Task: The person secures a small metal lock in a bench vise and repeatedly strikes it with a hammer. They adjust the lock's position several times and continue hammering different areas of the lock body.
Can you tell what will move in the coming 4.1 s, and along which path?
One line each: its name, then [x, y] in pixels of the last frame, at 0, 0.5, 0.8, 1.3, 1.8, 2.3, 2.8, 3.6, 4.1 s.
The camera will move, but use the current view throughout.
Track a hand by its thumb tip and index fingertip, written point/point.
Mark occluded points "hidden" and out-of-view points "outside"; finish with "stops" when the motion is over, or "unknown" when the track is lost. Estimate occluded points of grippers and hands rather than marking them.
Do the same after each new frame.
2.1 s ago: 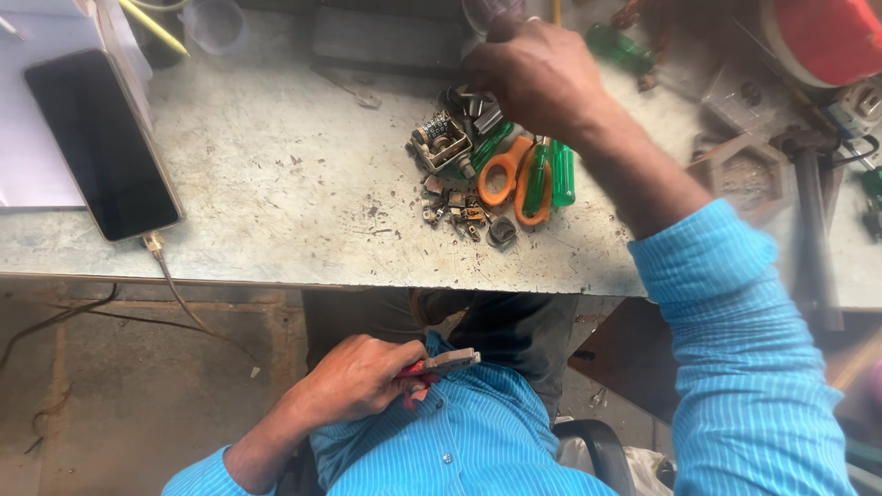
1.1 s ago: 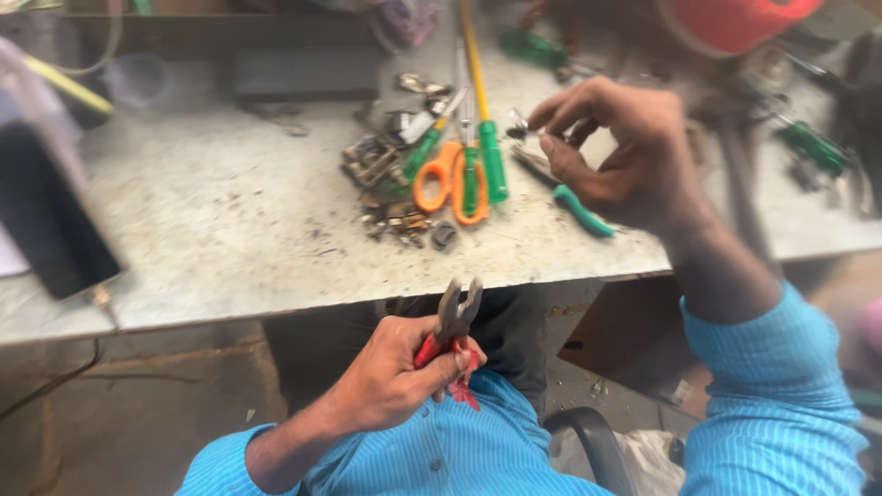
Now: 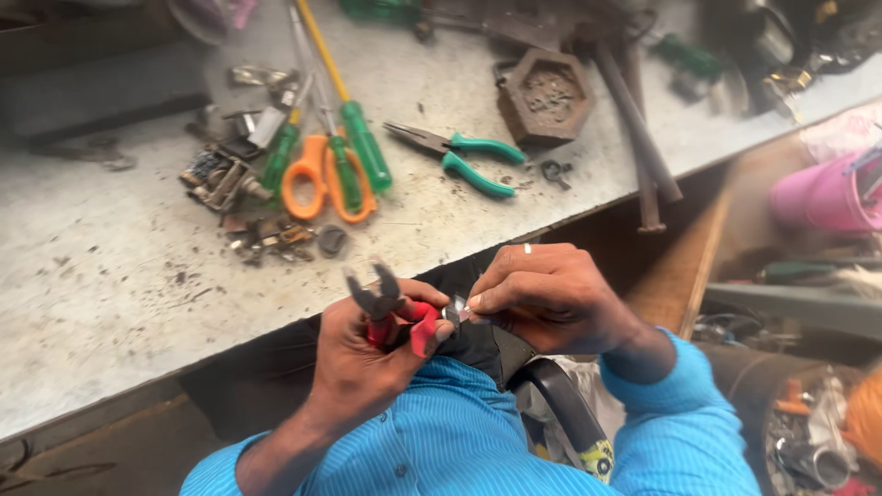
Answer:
red-handled combination pliers: [386, 311] [385, 283] [439, 288] [457, 302] [476, 290] [494, 275] [490, 277] [371, 163] [453, 92]
small black-headed key with ring: [458, 310] [503, 243] [512, 225] [519, 228] [525, 234] [541, 223] [546, 226] [430, 81] [516, 47]
left hand: [448, 335]/[444, 306] [448, 306]/[440, 288] [450, 322]/[456, 305] [463, 339]/[456, 340] [493, 327]/[470, 318] [502, 325]/[485, 295] [496, 318]/[470, 277] [421, 216]/[392, 194] [469, 138]/[451, 110]
right hand: [482, 319]/[483, 307] [515, 261]/[535, 266] [517, 245]/[515, 205] [531, 231]/[539, 229] [536, 237]/[544, 231] [559, 221]/[564, 219] [568, 229]/[572, 232] [453, 195]/[470, 145] [387, 218]/[408, 156]

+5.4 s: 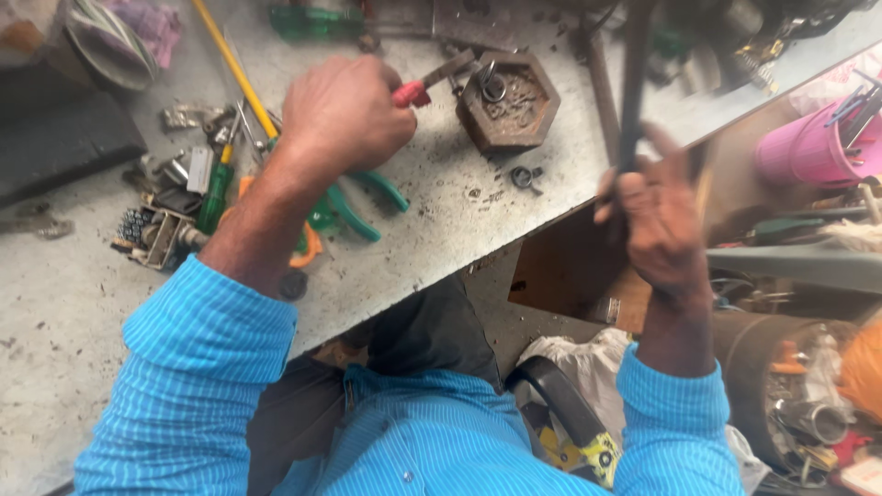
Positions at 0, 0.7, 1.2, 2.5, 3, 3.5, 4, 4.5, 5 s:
red-handled combination pliers: [418, 90] [426, 78] [427, 81] [431, 87] [436, 98] [416, 84] [417, 85] [445, 85] [430, 94]
small black-headed key with ring: [488, 77] [494, 72] [497, 72] [500, 74] [508, 85] [490, 77] [489, 72] [504, 68] [503, 84]
claw hammer with dark handle: [633, 96] [610, 81] [788, 78] [804, 59] [606, 118] [557, 112] [567, 112] [598, 96] [562, 116]
left hand: [398, 104]/[397, 106] [412, 101]/[392, 92] [417, 99]/[391, 104] [414, 109]/[403, 110] [431, 104]/[392, 114] [417, 89]/[375, 76] [417, 88]/[378, 76] [444, 84]/[405, 77] [427, 93]/[388, 89]
right hand: [629, 179]/[634, 136] [635, 157]/[641, 90] [732, 135]/[774, 63] [776, 150]/[816, 90] [617, 192]/[634, 134] [581, 175]/[586, 125] [594, 178]/[597, 112] [605, 170]/[624, 109] [580, 189]/[590, 136]

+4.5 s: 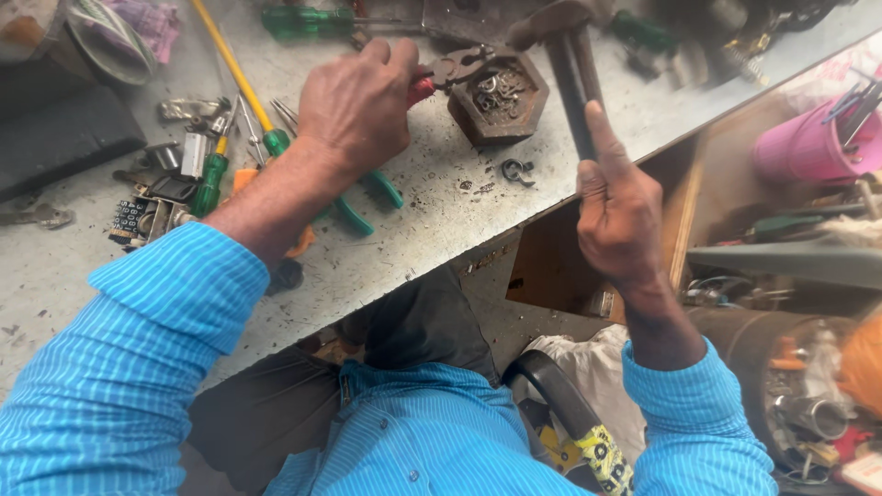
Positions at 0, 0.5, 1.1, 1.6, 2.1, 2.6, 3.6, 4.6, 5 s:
red-handled combination pliers: [431, 81] [417, 90] [415, 94] [431, 85] [414, 99] [415, 102] [439, 81] [413, 94] [407, 94]
small black-headed key with ring: [488, 65] [486, 80] [487, 82] [497, 71] [486, 84] [488, 84] [499, 77] [472, 77] [463, 77]
claw hammer with dark handle: [575, 91] [543, 110] [540, 112] [652, 74] [534, 113] [523, 115] [597, 130] [526, 117] [521, 118]
left hand: [430, 80]/[393, 74] [414, 89]/[377, 85] [420, 96]/[382, 88] [424, 85]/[399, 71] [416, 105]/[374, 94] [373, 122]/[374, 92] [427, 80]/[397, 67] [384, 110]/[369, 87] [383, 111]/[364, 81]
right hand: [584, 161]/[600, 103] [561, 180]/[569, 129] [588, 178]/[581, 122] [651, 143]/[663, 68] [552, 176]/[558, 129] [538, 180]/[547, 131] [593, 154]/[597, 88] [548, 177]/[551, 126] [541, 180]/[546, 128]

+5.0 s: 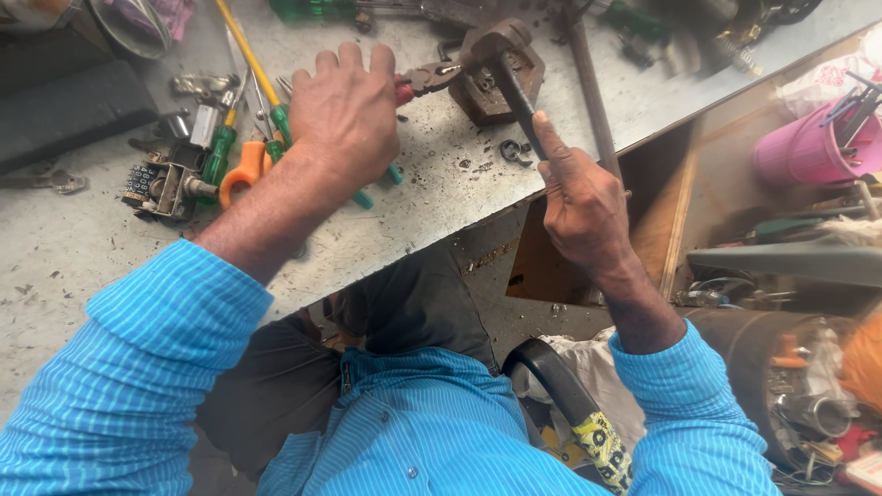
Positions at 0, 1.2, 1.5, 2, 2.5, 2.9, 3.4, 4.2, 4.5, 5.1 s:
red-handled combination pliers: [409, 85] [407, 102] [407, 97] [410, 98] [426, 77] [437, 85] [429, 81] [429, 87] [431, 76] [428, 78]
small black-headed key with ring: [463, 69] [478, 73] [478, 80] [484, 78] [492, 66] stops
claw hammer with dark handle: [518, 102] hidden hidden [598, 114] [598, 114] [598, 114] [598, 114] [598, 114] [598, 114] [649, 76]
left hand: [385, 102]/[368, 73] [396, 108]/[365, 102] [394, 118]/[368, 105] [411, 132]/[390, 127] [410, 107]/[396, 113] [439, 113]/[418, 128] [429, 109]/[406, 120] [435, 120]/[411, 127] [425, 104]/[386, 126] [418, 130]/[391, 118]
right hand: [539, 166]/[542, 113] [499, 90]/[496, 50] [487, 70]/[482, 64] [487, 74]/[486, 66] [506, 53]/[501, 50] [519, 44]/[509, 47] [508, 56]/[498, 57] [508, 62]/[499, 64] [547, 99]/[574, 61] [635, 110]/[654, 60]

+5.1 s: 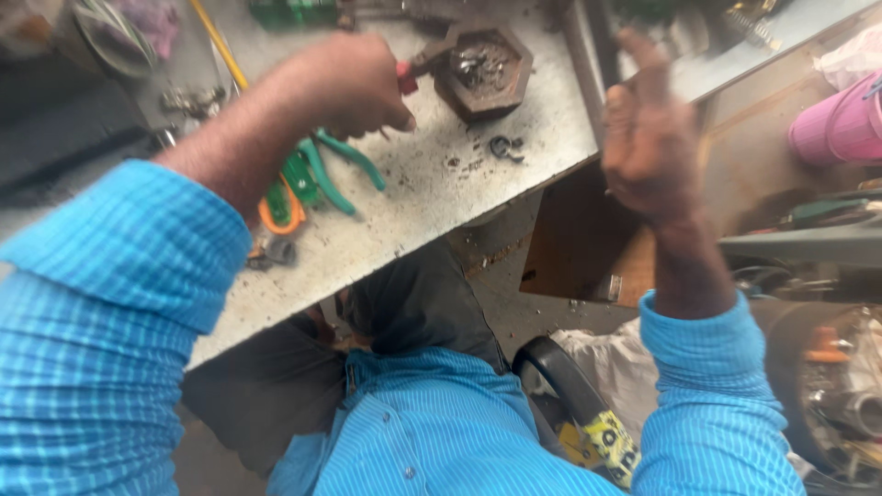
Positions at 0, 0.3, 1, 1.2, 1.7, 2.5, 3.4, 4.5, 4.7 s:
red-handled combination pliers: [409, 73] [414, 63] [414, 50] [412, 51] [417, 56] [409, 75] [418, 78] [424, 64] [423, 64]
claw hammer with dark handle: [605, 55] [535, 83] [518, 75] [519, 65] [524, 58] [564, 70] [562, 97] stops
left hand: [403, 124]/[378, 114] [408, 101]/[374, 115] [409, 72]/[387, 87] [411, 77]/[386, 93] [420, 104]/[391, 95] [419, 119]/[397, 108] [429, 108]/[418, 107] [428, 96]/[409, 87] [424, 94]/[404, 86]
right hand: [611, 89]/[626, 38] [562, 132]/[557, 77] [547, 131]/[538, 77] [545, 124]/[536, 66] [548, 118]/[542, 58] [563, 108]/[579, 64] [472, 79]/[478, 63] [478, 63]/[484, 52] [479, 61]/[483, 48]

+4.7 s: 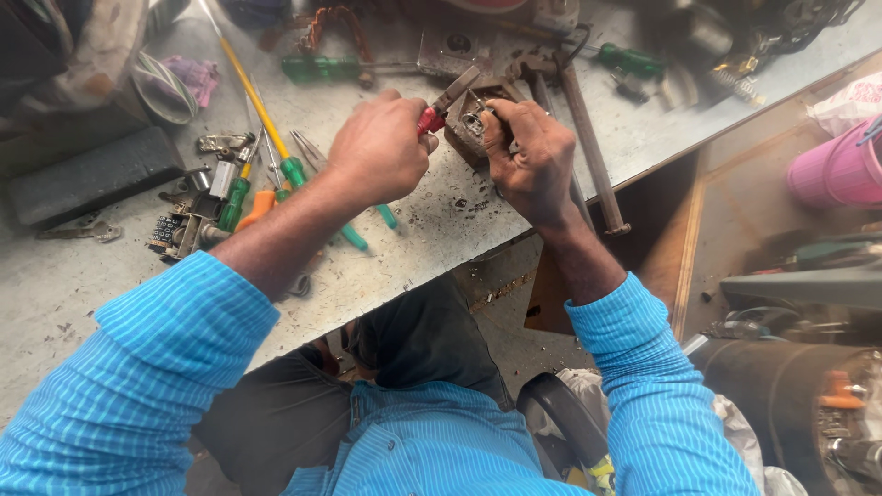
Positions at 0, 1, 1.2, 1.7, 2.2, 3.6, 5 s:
red-handled combination pliers: [434, 116] [436, 108] [437, 108] [442, 114] [434, 121] [451, 116] [457, 111]
small black-headed key with ring: [484, 107] [485, 100] [488, 99] [492, 108] [479, 116] [494, 118] [506, 112]
claw hammer with dark handle: [557, 143] [557, 143] [557, 143] [557, 143] [557, 143] [789, 131] [720, 176]
left hand: [434, 142]/[416, 134] [410, 135]/[402, 138] [411, 134]/[412, 124] [432, 152]/[418, 143] [410, 155]/[411, 150] [421, 148]/[423, 146] [436, 133]/[441, 132]
right hand: [485, 115]/[490, 104] [484, 106]/[490, 96] [487, 105]/[492, 97] [492, 109]/[500, 108] [499, 111]/[503, 108] [714, 185]/[754, 140] [653, 185]/[670, 156]

